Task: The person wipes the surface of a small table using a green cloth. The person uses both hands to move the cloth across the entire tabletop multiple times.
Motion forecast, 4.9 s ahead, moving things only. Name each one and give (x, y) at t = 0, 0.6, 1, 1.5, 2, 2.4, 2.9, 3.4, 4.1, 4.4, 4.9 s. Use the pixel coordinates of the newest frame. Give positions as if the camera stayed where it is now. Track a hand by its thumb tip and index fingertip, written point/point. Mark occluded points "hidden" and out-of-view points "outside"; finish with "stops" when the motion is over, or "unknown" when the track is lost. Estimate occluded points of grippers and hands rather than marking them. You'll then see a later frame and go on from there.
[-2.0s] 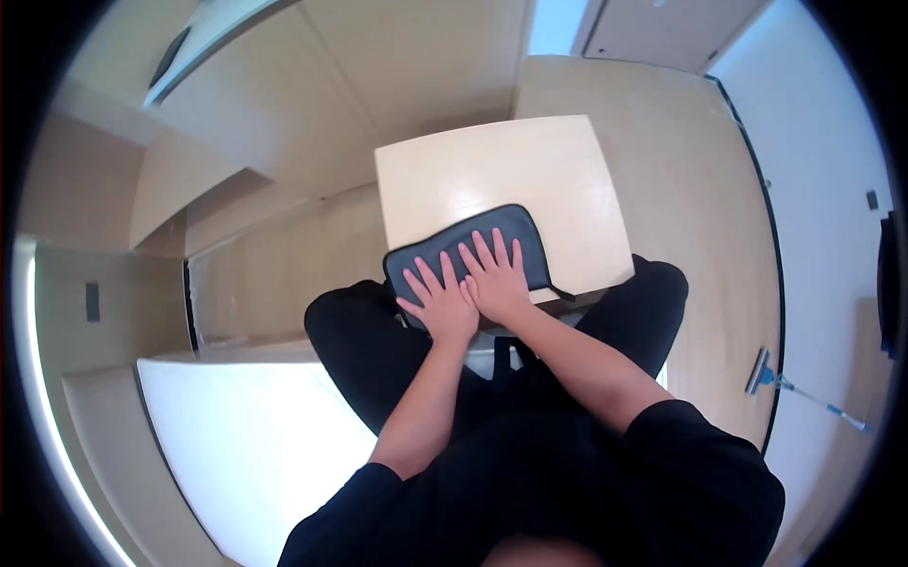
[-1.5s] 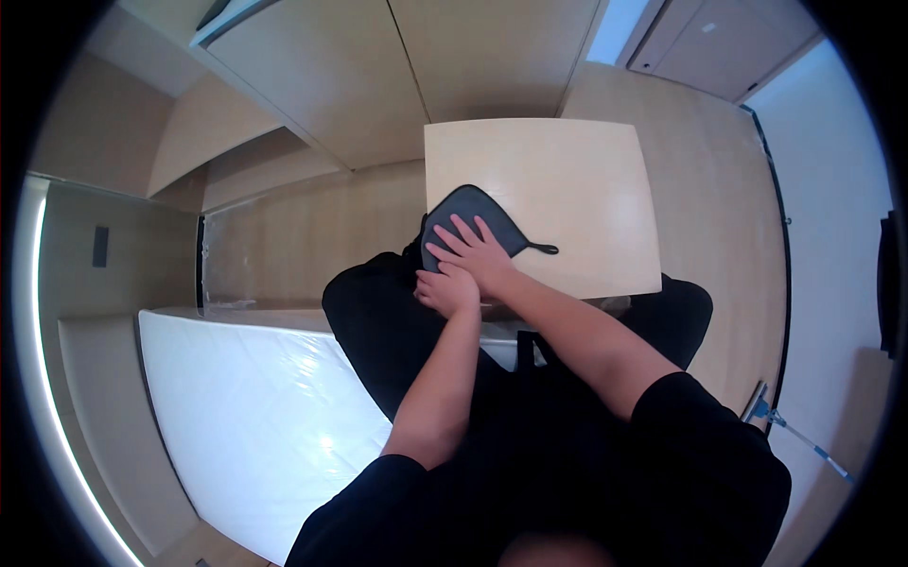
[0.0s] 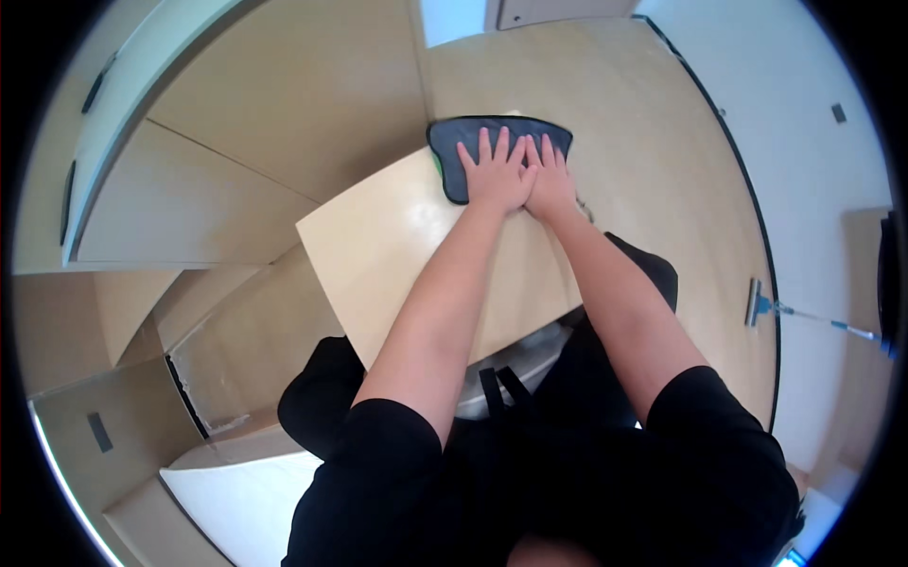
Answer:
dark gray cloth with green underside: (504, 156) (513, 275) (453, 324) (432, 304) (358, 209) (362, 216) (446, 315) (421, 298) (362, 208) (356, 205) (367, 216)
left hand: (532, 167)/(520, 137) (526, 299)/(532, 269) (448, 341)/(432, 310) (414, 299)/(388, 272) (335, 208)/(312, 192) (354, 226)/(322, 206) (451, 335)/(408, 313) (411, 299)/(379, 272) (344, 200)/(316, 191) (327, 179)/(314, 178) (353, 222)/(331, 208)
right hand: (516, 168)/(527, 137) (520, 294)/(551, 268) (459, 340)/(486, 299) (458, 334)/(460, 288) (372, 204)/(371, 166) (382, 226)/(380, 184) (478, 330)/(482, 289) (431, 296)/(421, 259) (362, 197)/(363, 163) (346, 169)/(352, 141) (371, 214)/(370, 177)

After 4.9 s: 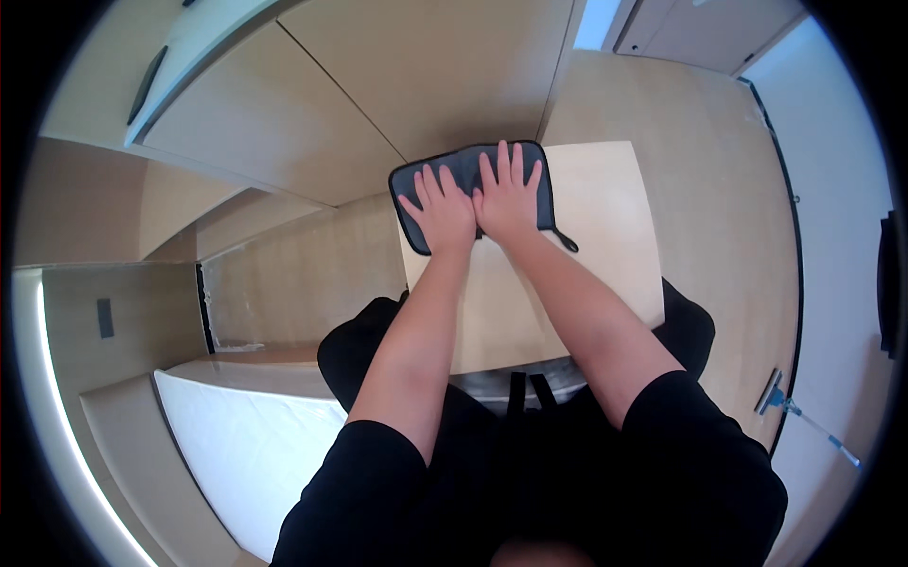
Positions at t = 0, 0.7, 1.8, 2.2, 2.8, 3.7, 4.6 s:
dark gray cloth with green underside: (471, 190) (517, 303) (541, 169) (539, 162) (548, 257) (589, 216) (588, 167)
left hand: (456, 191)/(439, 170) (511, 306)/(496, 278) (521, 141)/(514, 143) (522, 130)/(515, 128) (540, 256)/(531, 236) (579, 213)/(576, 196) (591, 126)/(585, 118)
right hand: (476, 190)/(486, 154) (525, 308)/(532, 274) (549, 142)/(559, 140) (547, 131)/(557, 129) (554, 260)/(574, 228) (598, 222)/(615, 198) (600, 131)/(611, 123)

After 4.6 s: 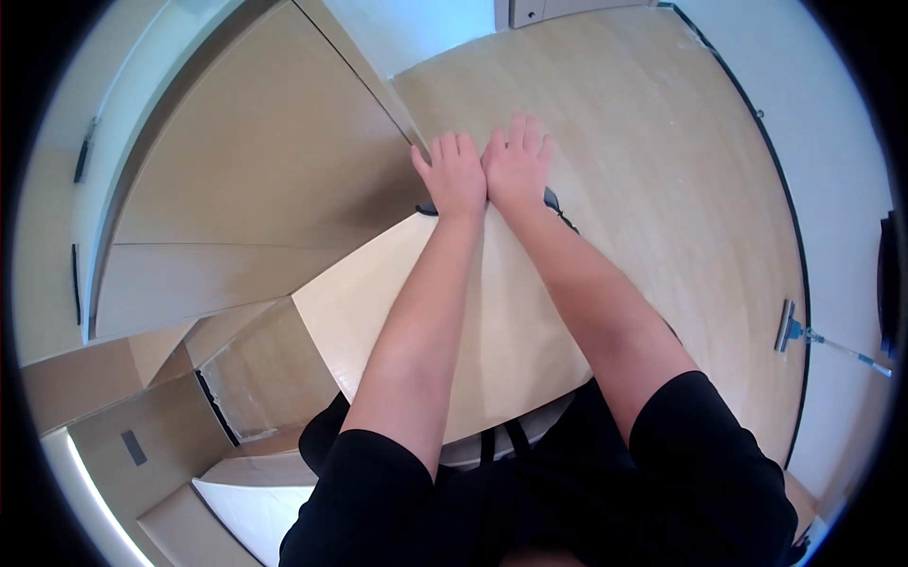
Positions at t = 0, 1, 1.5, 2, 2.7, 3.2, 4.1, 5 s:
dark gray cloth with green underside: (488, 200) (432, 379) (364, 322) (348, 283) (378, 307) (444, 375) (393, 264) (408, 267)
left hand: (474, 151)/(465, 146) (422, 389)/(401, 373) (348, 324)/(329, 312) (305, 259)/(295, 256) (369, 316)/(346, 304) (441, 380)/(420, 366) (377, 263)/(361, 251) (396, 269)/(375, 249)
right hand: (490, 151)/(502, 135) (434, 387)/(426, 360) (366, 320)/(353, 297) (326, 250)/(329, 238) (384, 308)/(375, 288) (458, 379)/(449, 356) (402, 257)/(399, 233) (415, 263)/(412, 228)

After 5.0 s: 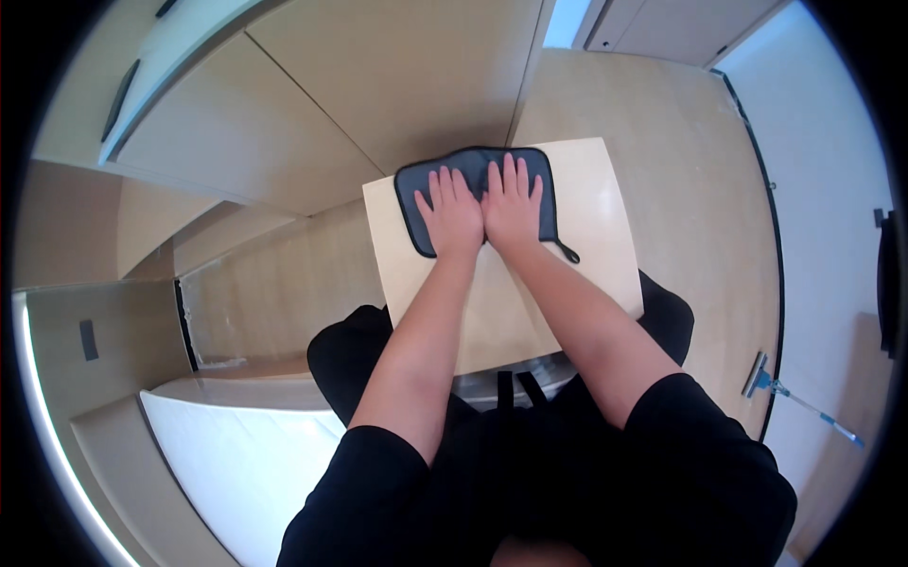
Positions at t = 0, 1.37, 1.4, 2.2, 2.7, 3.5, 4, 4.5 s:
dark gray cloth with green underside: (478, 196) (557, 193) (558, 188) (563, 163) (515, 270) (426, 240) (404, 200) (401, 193)
left hand: (468, 194)/(452, 171) (550, 190)/(546, 170) (551, 180)/(547, 161) (553, 136)/(547, 120) (506, 271)/(491, 240) (404, 239)/(383, 219) (375, 182)/(365, 177) (381, 182)/(364, 178)
right hand: (485, 195)/(494, 163) (565, 202)/(577, 175) (567, 193)/(580, 166) (575, 144)/(591, 116) (521, 275)/(534, 241) (427, 238)/(434, 203) (401, 174)/(412, 160) (400, 176)/(408, 158)

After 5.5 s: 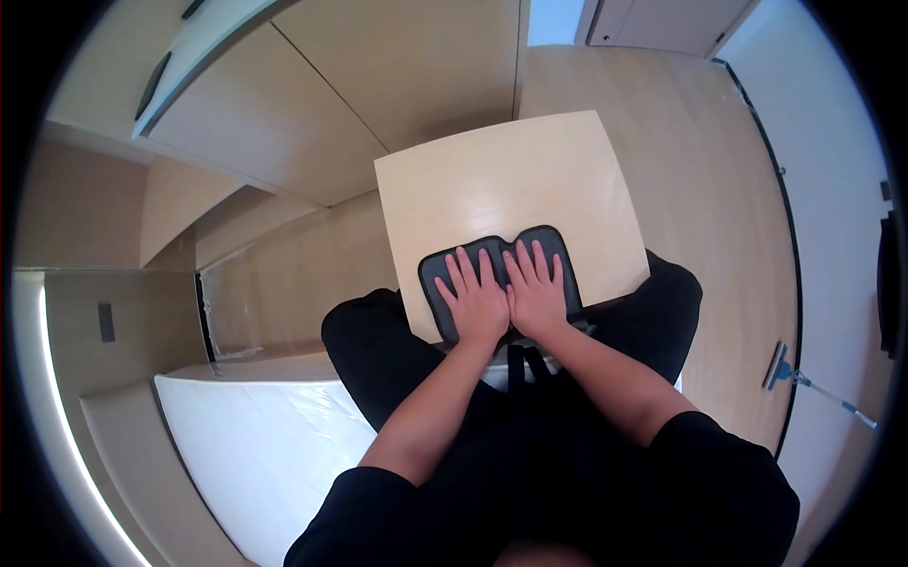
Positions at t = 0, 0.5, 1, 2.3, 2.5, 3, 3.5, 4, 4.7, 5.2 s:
dark gray cloth with green underside: (501, 285) (493, 194) (483, 154) (541, 259) (552, 224) (568, 144) (568, 141) (562, 192) (562, 270) (595, 216)
left hand: (503, 286)/(480, 252) (485, 193)/(468, 166) (464, 118)/(456, 115) (540, 263)/(536, 229) (550, 226)/(545, 195) (565, 118)/(557, 106) (566, 100)/(561, 90) (559, 195)/(557, 166) (559, 276)/(567, 243) (597, 211)/(599, 181)
right hand: (507, 288)/(506, 253) (505, 196)/(509, 164) (490, 123)/(501, 107) (544, 265)/(553, 232) (557, 231)/(568, 199) (580, 130)/(595, 116) (578, 107)/(593, 93) (563, 199)/(578, 171) (560, 279)/(587, 254) (599, 219)/(622, 197)

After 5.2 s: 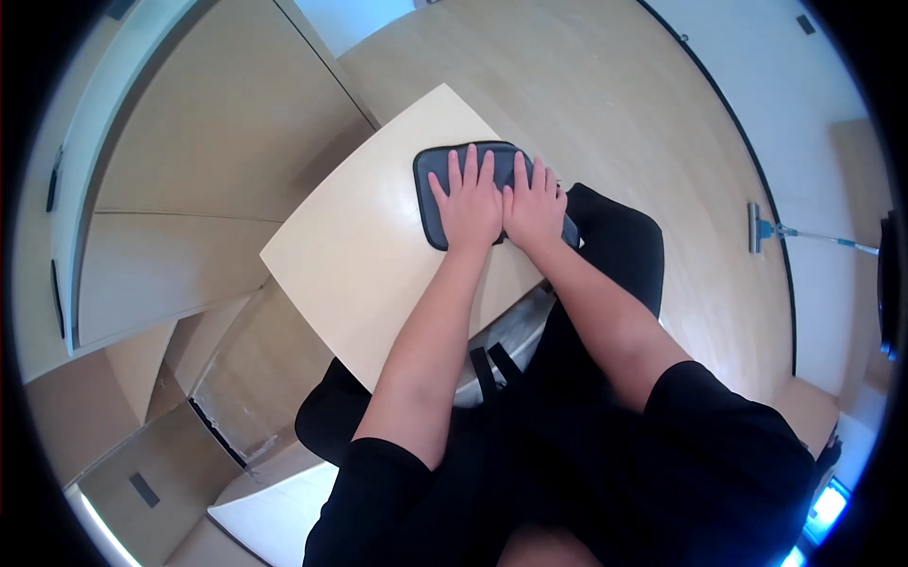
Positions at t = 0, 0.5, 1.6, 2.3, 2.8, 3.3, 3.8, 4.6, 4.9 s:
dark gray cloth with green underside: (499, 191) (429, 133) (389, 317) (447, 273) (388, 184) (374, 164) (372, 167) (438, 298) (436, 293)
left hand: (498, 186)/(487, 153) (411, 110)/(397, 94) (380, 340)/(346, 343) (441, 281)/(405, 259) (379, 188)/(348, 169) (343, 140)/(323, 139) (358, 166)/(331, 156) (432, 322)/(416, 298) (431, 302)/(411, 274)
right hand: (505, 191)/(520, 156) (428, 107)/(440, 78) (386, 336)/(363, 310) (453, 277)/(446, 240) (392, 184)/(387, 148) (362, 132)/(373, 121) (366, 160)/(362, 127) (452, 300)/(436, 268) (451, 298)/(433, 267)

